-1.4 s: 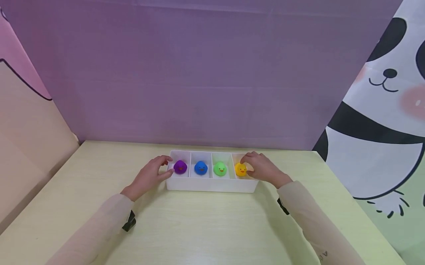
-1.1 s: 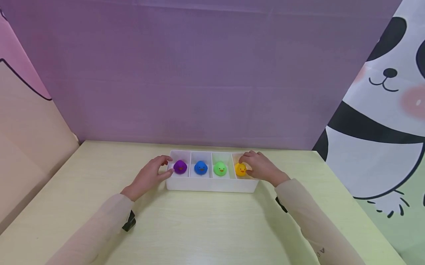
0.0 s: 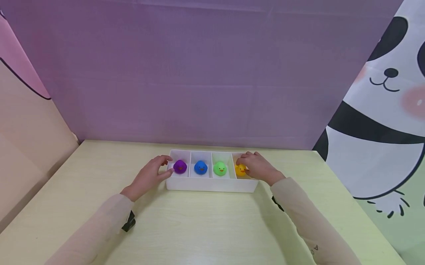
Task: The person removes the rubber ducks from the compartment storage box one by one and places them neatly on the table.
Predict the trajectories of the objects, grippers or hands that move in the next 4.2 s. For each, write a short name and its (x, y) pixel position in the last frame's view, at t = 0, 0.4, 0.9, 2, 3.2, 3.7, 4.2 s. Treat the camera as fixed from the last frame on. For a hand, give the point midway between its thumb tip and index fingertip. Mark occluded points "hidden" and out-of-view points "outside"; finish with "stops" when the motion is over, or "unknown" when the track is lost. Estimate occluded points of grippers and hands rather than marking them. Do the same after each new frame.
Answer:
yellow rubber duck: (241, 170) (241, 170) (242, 169) (250, 155) (266, 169) (265, 176) (265, 178)
right hand: (248, 168) (248, 168) (249, 166) (258, 155) (273, 169) (272, 175) (272, 176)

